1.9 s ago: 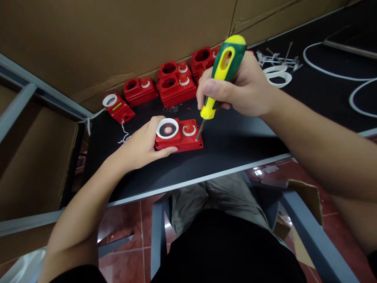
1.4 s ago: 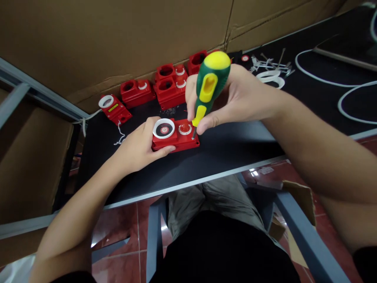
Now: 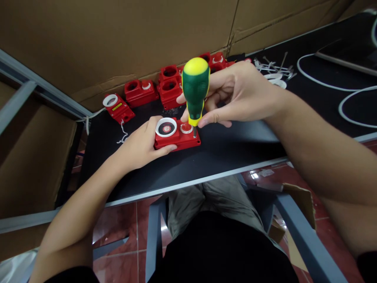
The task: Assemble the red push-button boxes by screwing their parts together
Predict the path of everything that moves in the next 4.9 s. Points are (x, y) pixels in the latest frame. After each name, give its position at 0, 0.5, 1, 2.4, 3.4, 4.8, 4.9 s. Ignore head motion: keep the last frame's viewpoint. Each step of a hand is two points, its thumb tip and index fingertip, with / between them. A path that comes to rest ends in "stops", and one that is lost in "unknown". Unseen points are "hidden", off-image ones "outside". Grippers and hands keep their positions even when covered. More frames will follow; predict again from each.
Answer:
green and yellow screwdriver: (196, 94) (204, 85) (206, 84) (200, 88) (196, 87) (193, 90) (192, 90)
right hand: (194, 139)/(186, 115) (184, 132)/(186, 112) (183, 131)/(191, 113) (183, 135)/(185, 118) (188, 129)/(174, 116) (188, 127)/(187, 109) (188, 128)/(186, 109)

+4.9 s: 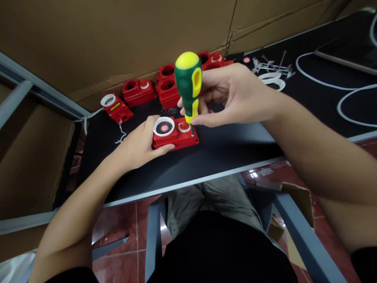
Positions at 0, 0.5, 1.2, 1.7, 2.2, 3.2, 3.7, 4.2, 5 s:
green and yellow screwdriver: (190, 90) (201, 86) (197, 88) (195, 86) (188, 87) (197, 86) (188, 87) (204, 79) (190, 83)
right hand: (186, 128)/(184, 109) (184, 140)/(180, 115) (183, 136)/(178, 110) (183, 131)/(183, 112) (186, 130)/(178, 115) (186, 134)/(183, 106) (187, 134)/(183, 108) (188, 129)/(179, 113) (188, 136)/(186, 104)

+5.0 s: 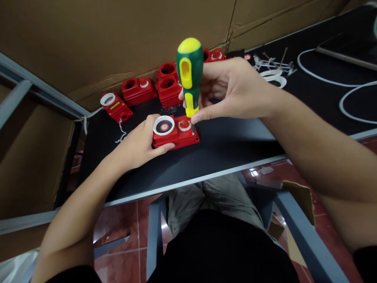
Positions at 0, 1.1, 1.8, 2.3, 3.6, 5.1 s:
green and yellow screwdriver: (190, 80) (213, 74) (199, 72) (188, 78) (203, 62) (196, 68)
right hand: (188, 134)/(186, 102) (185, 129)/(180, 112) (185, 125)/(180, 103) (188, 128)/(177, 105) (184, 121)/(183, 94) (188, 115)/(190, 95)

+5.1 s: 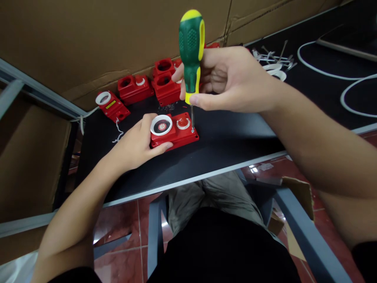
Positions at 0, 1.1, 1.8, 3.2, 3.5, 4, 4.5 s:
green and yellow screwdriver: (191, 63) (200, 50) (194, 60) outside outside (293, 7) outside
small silver screw: (193, 130) (193, 131) (193, 130) (237, 68) (265, 67) (254, 80) hidden
right hand: (185, 114)/(186, 93) (181, 107)/(180, 79) (184, 110)/(184, 91) (247, 7)/outside (271, 21)/(279, 5) (261, 37)/(267, 21) (236, 15)/outside

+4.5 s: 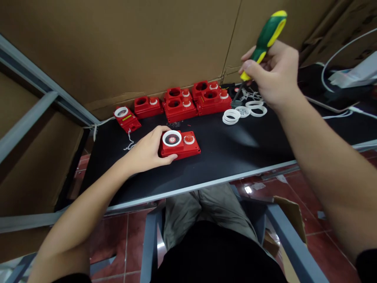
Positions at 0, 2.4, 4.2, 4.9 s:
green and yellow screwdriver: (261, 52) (191, 119) (182, 166) (229, 93)
red box cover with white ring: (180, 142) (180, 135) (149, 109) (151, 112)
red box base with black switch: (182, 153) (182, 145) (186, 135) (186, 135)
black button disc with red label: (172, 139) (168, 134) (180, 127) (180, 127)
clear glass disc: hidden (169, 133) (177, 158) (205, 108)
left hand: (176, 157)/(170, 134) (176, 153)/(170, 131) (149, 122)/(138, 107) (152, 123)/(139, 110)
right hand: (231, 69)/(240, 61) (189, 130)/(190, 129) (180, 167)/(177, 156) (201, 118)/(204, 111)

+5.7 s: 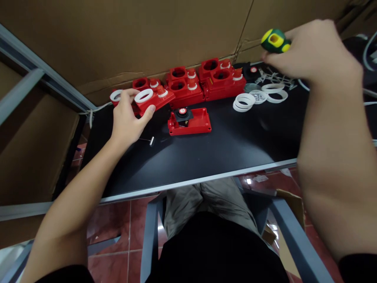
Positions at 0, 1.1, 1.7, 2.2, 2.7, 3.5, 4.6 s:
green and yellow screwdriver: (277, 42) (235, 64) (264, 59) (266, 54) (256, 46) (206, 101) (201, 107)
red box cover with white ring: (154, 98) (153, 99) (155, 100) (154, 100) (168, 107) (194, 153) (194, 148)
black button disc with red label: (183, 113) (208, 75) (250, 71) (247, 71) (251, 69) stops
left hand: (154, 112)/(141, 95) (154, 110)/(143, 94) (155, 111)/(144, 96) (155, 111)/(144, 95) (169, 125)/(151, 98) (178, 156)/(187, 140) (185, 162)/(183, 143)
right hand: (260, 60)/(285, 61) (204, 76)/(207, 77) (253, 70)/(258, 65) (254, 72)/(259, 66) (240, 62)/(253, 57) (202, 111)/(202, 103) (200, 143)/(207, 144)

